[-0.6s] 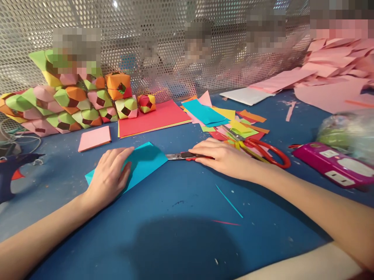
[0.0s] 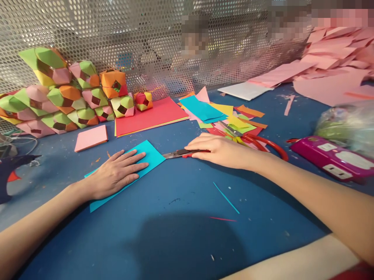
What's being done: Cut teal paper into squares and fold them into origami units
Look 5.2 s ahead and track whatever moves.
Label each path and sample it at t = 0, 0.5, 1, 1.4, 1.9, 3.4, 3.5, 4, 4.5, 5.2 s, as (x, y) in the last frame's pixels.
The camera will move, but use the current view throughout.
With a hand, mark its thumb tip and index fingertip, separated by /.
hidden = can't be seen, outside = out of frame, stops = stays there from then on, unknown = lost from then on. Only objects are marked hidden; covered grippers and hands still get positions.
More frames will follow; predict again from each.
red and black utility knife: (189, 153) (191, 154) (190, 157) (190, 157) (191, 158) (187, 164) (187, 164) (184, 167) (181, 171) (178, 175)
right hand: (194, 154)/(185, 153) (193, 155)/(185, 155) (193, 157)/(184, 157) (192, 158)/(184, 158) (192, 160)/(185, 159) (191, 167)/(181, 165) (191, 168)/(180, 166) (189, 171)/(177, 170) (185, 174)/(175, 172) (184, 177)/(173, 174)

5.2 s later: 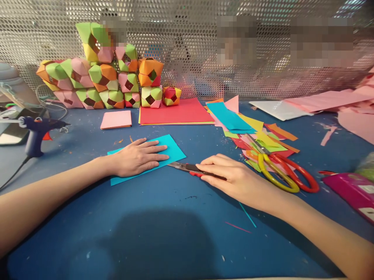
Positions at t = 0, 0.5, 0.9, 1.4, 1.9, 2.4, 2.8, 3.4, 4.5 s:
red and black utility knife: (199, 171) (195, 174) (191, 174) (187, 177) (179, 181) (170, 186) (165, 188) (152, 193) (149, 196)
right hand: (204, 174)/(192, 169) (199, 177)/(189, 172) (197, 178)/(187, 172) (192, 180)/(181, 174) (183, 186)/(173, 180) (176, 191)/(166, 184) (169, 193)/(159, 187) (157, 198)/(147, 191) (155, 203)/(145, 194)

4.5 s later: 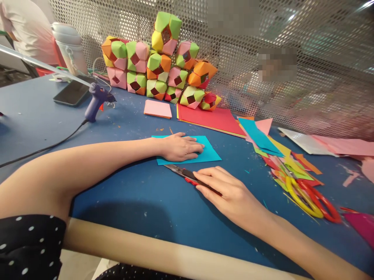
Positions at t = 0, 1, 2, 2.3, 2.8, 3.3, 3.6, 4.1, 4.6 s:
red and black utility knife: (194, 178) (244, 141) (265, 156) stops
folded teal paper: (186, 150) (186, 150) (183, 146) (203, 137) (212, 128) (221, 122) (272, 115) (367, 158) (220, 160)
teal paper strip: hidden hidden hidden hidden (211, 130) (213, 125) (212, 121) (220, 127) (236, 129)
left hand: (197, 158)/(201, 155) (196, 156)/(198, 153) (200, 142)/(202, 137) (197, 147)/(199, 146) (177, 127)/(185, 122) (191, 135)/(190, 132) (190, 134)/(187, 130) (201, 128)/(194, 124) unknown
right hand: (199, 185)/(189, 175) (243, 147)/(241, 139) (225, 153)/(216, 150) (246, 143)/(236, 138) (248, 138)/(249, 133) (256, 133)/(254, 145) (300, 127)/(286, 135) outside (262, 139)/(260, 142)

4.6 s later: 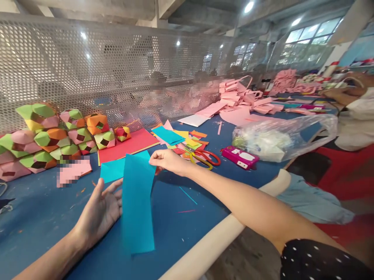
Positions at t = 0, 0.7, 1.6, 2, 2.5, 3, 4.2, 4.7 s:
folded teal paper: (138, 194) (129, 194) (128, 197) stops
right hand: (148, 163)/(153, 163) (146, 190)/(144, 193) (144, 207)/(142, 211) (147, 202)/(140, 207) (147, 200)/(141, 205) (148, 205)/(142, 204) (150, 204)/(144, 206) (150, 200)/(144, 204)

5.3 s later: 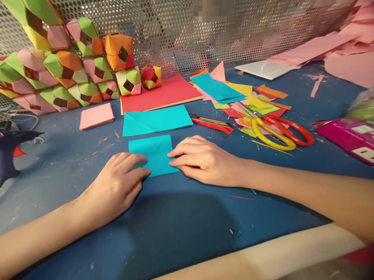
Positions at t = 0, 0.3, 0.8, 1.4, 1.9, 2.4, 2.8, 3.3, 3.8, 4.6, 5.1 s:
folded teal paper: (152, 156) (152, 156) (149, 159) (145, 161) (149, 160) (152, 160) (148, 161) (151, 158) (138, 151) (143, 147) (143, 145)
left hand: (142, 177)/(152, 176) (170, 201)/(168, 180) (209, 233)/(174, 192) (210, 245)/(178, 190) (208, 241)/(173, 192) (207, 238)/(176, 189) (208, 239)/(174, 193) (204, 229)/(173, 197) (186, 209)/(178, 190) (169, 184)/(161, 176) (164, 179)/(156, 180)
right hand: (180, 165)/(171, 168) (181, 163)/(170, 169) (178, 163)/(160, 164) (148, 187)/(131, 168) (141, 175)/(129, 152) (169, 173)/(153, 145) (132, 177)/(124, 159) (151, 148)/(142, 138) (151, 153)/(147, 156) (169, 160)/(157, 158) (179, 151)/(173, 153)

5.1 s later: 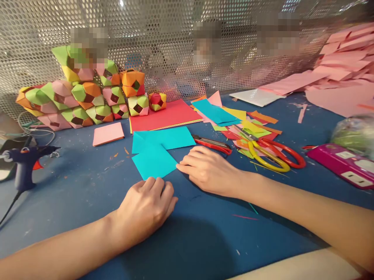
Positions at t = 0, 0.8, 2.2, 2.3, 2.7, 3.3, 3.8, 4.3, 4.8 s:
red and black utility knife: (212, 145) (211, 145) (201, 153) (201, 153) (202, 154) (212, 161) stops
left hand: (174, 195)/(166, 196) (160, 170)/(153, 153) (162, 172)/(152, 153) (162, 172)/(152, 154) (162, 173)/(154, 161) (161, 173)/(155, 157) (160, 169)/(168, 163) stops
right hand: (187, 169)/(181, 171) (206, 148)/(196, 141) (217, 156)/(205, 152) (217, 156)/(205, 152) (218, 156)/(205, 153) (226, 160)/(212, 158) (229, 160)/(213, 159) (230, 162)/(214, 161) (230, 165)/(214, 164)

